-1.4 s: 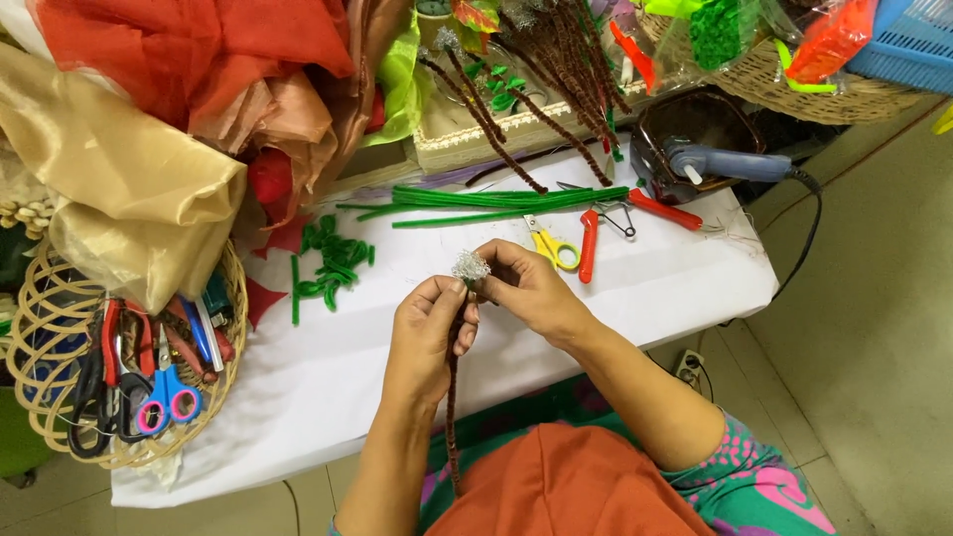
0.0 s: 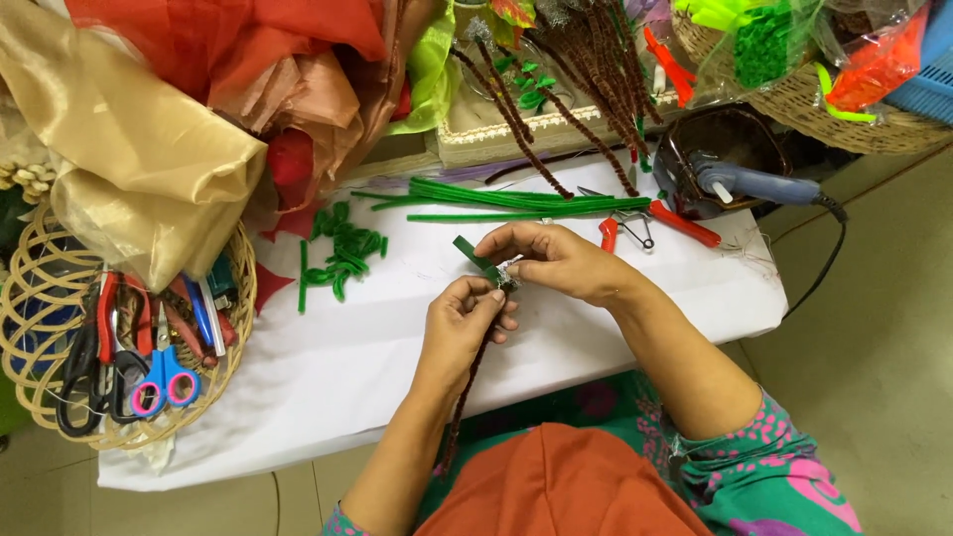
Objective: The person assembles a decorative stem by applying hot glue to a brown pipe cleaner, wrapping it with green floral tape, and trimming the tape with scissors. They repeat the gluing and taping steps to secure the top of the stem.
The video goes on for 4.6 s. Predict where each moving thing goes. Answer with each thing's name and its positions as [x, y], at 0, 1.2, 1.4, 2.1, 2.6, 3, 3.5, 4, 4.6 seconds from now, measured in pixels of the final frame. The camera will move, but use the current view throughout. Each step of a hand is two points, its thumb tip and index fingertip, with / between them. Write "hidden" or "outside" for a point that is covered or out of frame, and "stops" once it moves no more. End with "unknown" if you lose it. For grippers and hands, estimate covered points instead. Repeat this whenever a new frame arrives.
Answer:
roll of green floral tape: [475, 258] [458, 252] [454, 261] [472, 250] [479, 254] [482, 258] [481, 256] [480, 250] [486, 246]
left hand: [501, 294]/[502, 289] [487, 274]/[490, 272] [484, 277]/[489, 276] [484, 279]/[491, 277] [492, 281]/[498, 281] [497, 283]/[503, 284] [501, 281]/[506, 282] [498, 282]/[503, 278] [492, 289]/[496, 281]
right hand: [510, 272]/[479, 250] [481, 252]/[471, 247] [479, 247]/[468, 254] [503, 279]/[488, 263] [513, 266]/[501, 265] [517, 277]/[510, 267] [515, 273]/[510, 266] [513, 272]/[509, 262] [500, 266]/[500, 253]

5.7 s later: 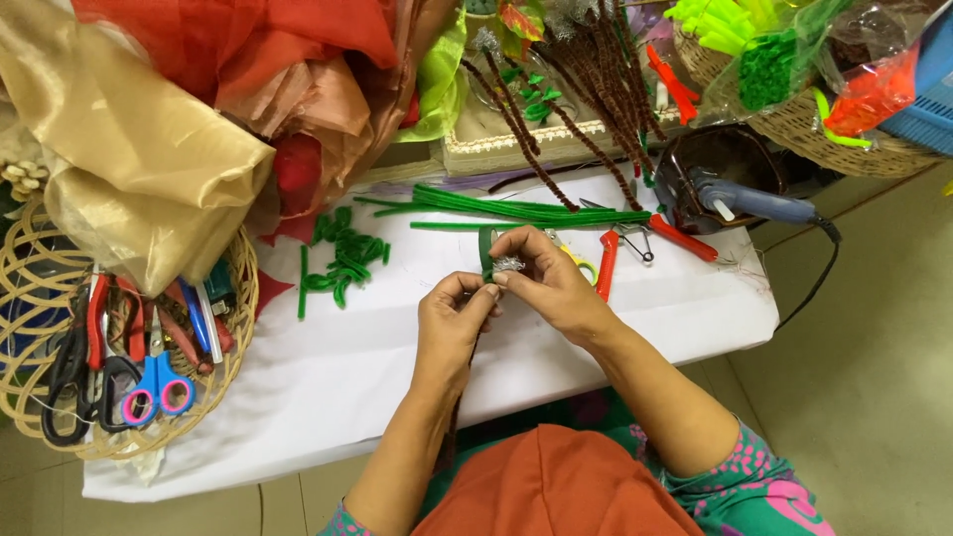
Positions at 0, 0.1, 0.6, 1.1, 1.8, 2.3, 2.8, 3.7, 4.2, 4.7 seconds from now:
brown pipe cleaner with silver tinsel tip: [472, 360] [471, 361] [473, 365] [493, 277] [468, 369] [477, 387] [483, 387] [519, 321] stops
roll of green floral tape: [487, 250] [482, 253] [492, 253] [478, 241] [471, 252] [480, 274] [466, 268] stops
yellow-handled scissors: [570, 256] [570, 256] [570, 256] [570, 256] [570, 256] [570, 256] [570, 256] [530, 270] [514, 294] [500, 285]
left hand: [495, 290]/[495, 289] [493, 285]/[496, 285] [494, 287]/[494, 290] [488, 286]/[485, 286] [514, 314]/[510, 314] [522, 323]/[520, 323] [525, 329]/[523, 331] [520, 330]/[520, 330] stops
right hand: [501, 277]/[497, 250] [503, 269]/[491, 253] [504, 272]/[503, 267] [507, 252]/[507, 234] [495, 265]/[483, 258] [518, 279]/[509, 282] [644, 291]/[640, 284] [579, 293]/[579, 273] [592, 305]/[588, 286] [572, 293]/[583, 298]

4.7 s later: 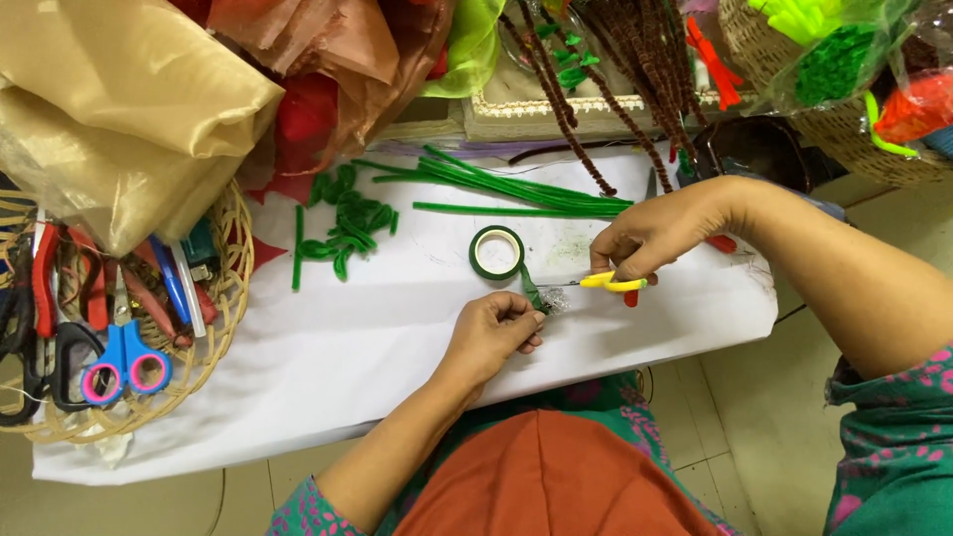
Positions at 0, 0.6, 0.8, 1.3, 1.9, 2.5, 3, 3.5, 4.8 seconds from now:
brown pipe cleaner with silver tinsel tip: [539, 307] [537, 306] [537, 307] [537, 305] [540, 307] [518, 283] [519, 351] [553, 348] [539, 336]
yellow-handled scissors: [593, 281] [579, 282] [579, 281] [579, 285] [562, 269] [561, 241] [574, 233] stops
left hand: [540, 319]/[538, 319] [538, 320]/[537, 317] [538, 319]/[536, 317] [538, 319]/[537, 316] [539, 322]/[537, 320] [525, 291]/[520, 291] [537, 272]/[533, 271] [567, 276]/[569, 269] [559, 261]/[555, 249]
right hand: [616, 284]/[621, 288] [605, 287]/[600, 295] [602, 289]/[599, 294] [601, 290]/[593, 294] [586, 279]/[573, 277] [594, 261]/[583, 225] [577, 293]/[565, 279] [599, 292]/[594, 263] [801, 216]/[826, 189]

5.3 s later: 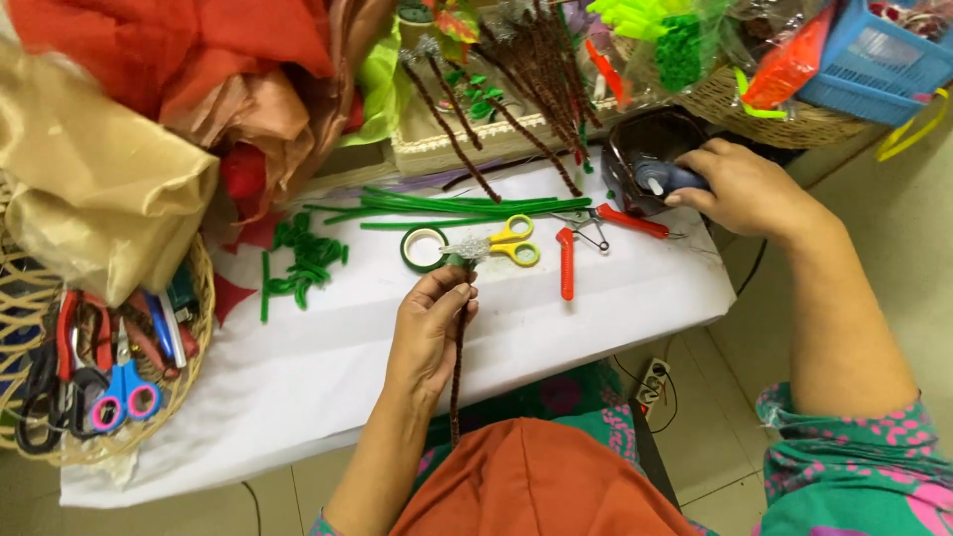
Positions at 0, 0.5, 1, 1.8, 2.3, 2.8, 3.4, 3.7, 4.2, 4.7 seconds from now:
blue-gray hot glue gun: [667, 176] [644, 272] [562, 309] [564, 301] [559, 303] [554, 309] [559, 299] [556, 308] [557, 301] [634, 252]
right hand: [673, 199]/[679, 167] [637, 314]/[640, 256] [550, 341]/[562, 306] [548, 326]/[570, 304] [546, 332]/[572, 312] [545, 336]/[573, 315] [549, 328]/[579, 310] [549, 336]/[577, 316] [548, 329]/[576, 310] [626, 285]/[646, 260]

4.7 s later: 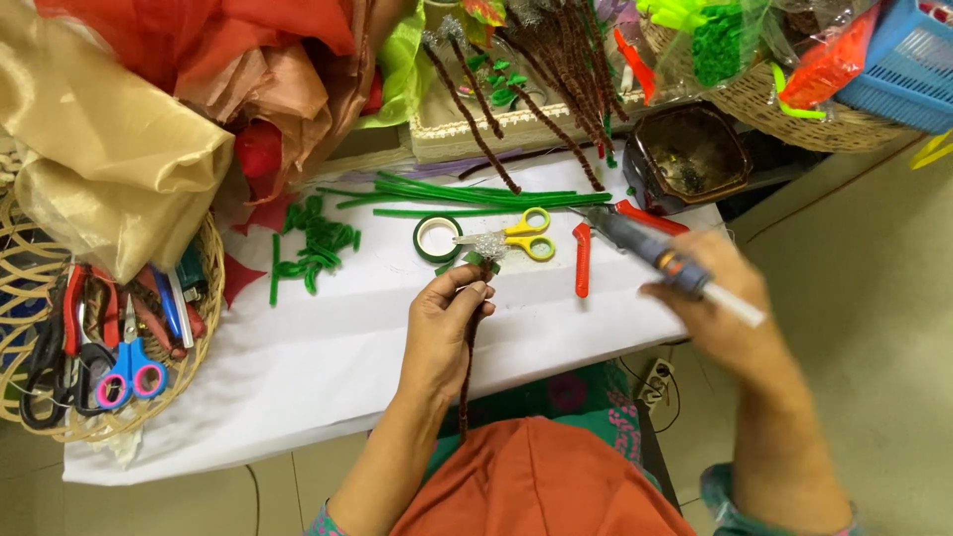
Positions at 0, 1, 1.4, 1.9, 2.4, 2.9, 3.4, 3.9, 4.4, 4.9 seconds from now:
brown pipe cleaner with silver tinsel tip: [471, 339] [481, 340] [486, 351] [488, 353] [503, 282] [479, 351] [478, 353] [474, 351] [481, 286] [482, 282]
blue-gray hot glue gun: [655, 253] [708, 176] stops
left hand: [484, 286]/[484, 273] [488, 287]/[492, 275] [501, 297]/[506, 283] [506, 298]/[511, 284] [503, 301]/[509, 286] [494, 300]/[502, 285] [497, 298]/[503, 283] [490, 295]/[495, 280] [492, 298]/[497, 284] [499, 295]/[501, 295]
right hand: [646, 287]/[668, 262] [598, 261]/[597, 245] [531, 268]/[529, 258] [523, 276]/[536, 253] [514, 285]/[525, 245] [532, 284]/[536, 252] [524, 288]/[502, 278] [519, 281]/[504, 268] [515, 281]/[499, 270] [488, 280]/[485, 265]

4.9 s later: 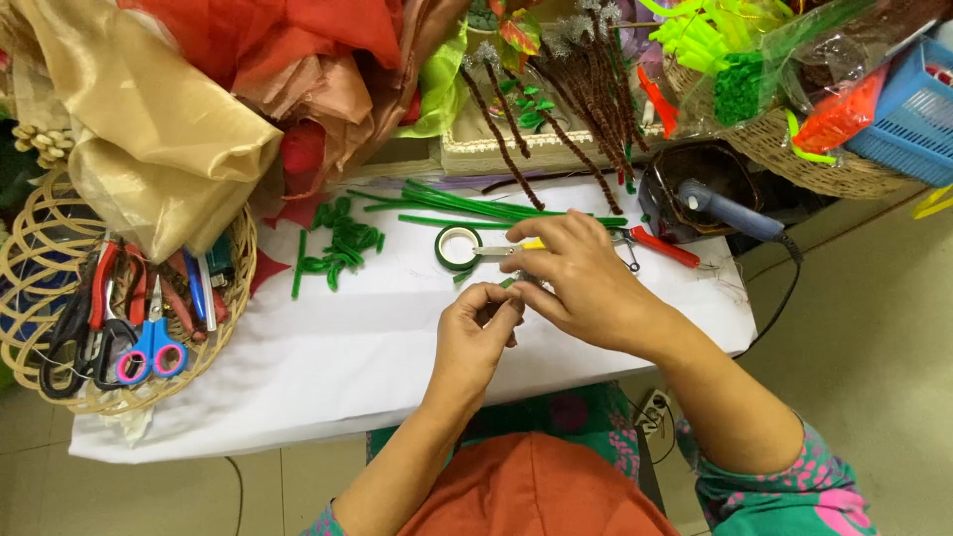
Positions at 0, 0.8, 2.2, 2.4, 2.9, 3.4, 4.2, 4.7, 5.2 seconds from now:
brown pipe cleaner with silver tinsel tip: [506, 287] [489, 367] [473, 303] [468, 266] [482, 200] [471, 245] [466, 255] stops
left hand: [520, 302]/[522, 301] [512, 300]/[520, 299] [506, 232]/[502, 226] [493, 206]/[488, 197] [483, 208]/[482, 204] [486, 216]/[488, 202] stops
right hand: [513, 285]/[511, 271] [517, 293]/[514, 295] [510, 216]/[519, 187] [498, 195]/[507, 171] [497, 190]/[496, 172] [493, 192]/[499, 171] [499, 182]/[498, 161] [486, 199]/[494, 164] [496, 186]/[491, 172]

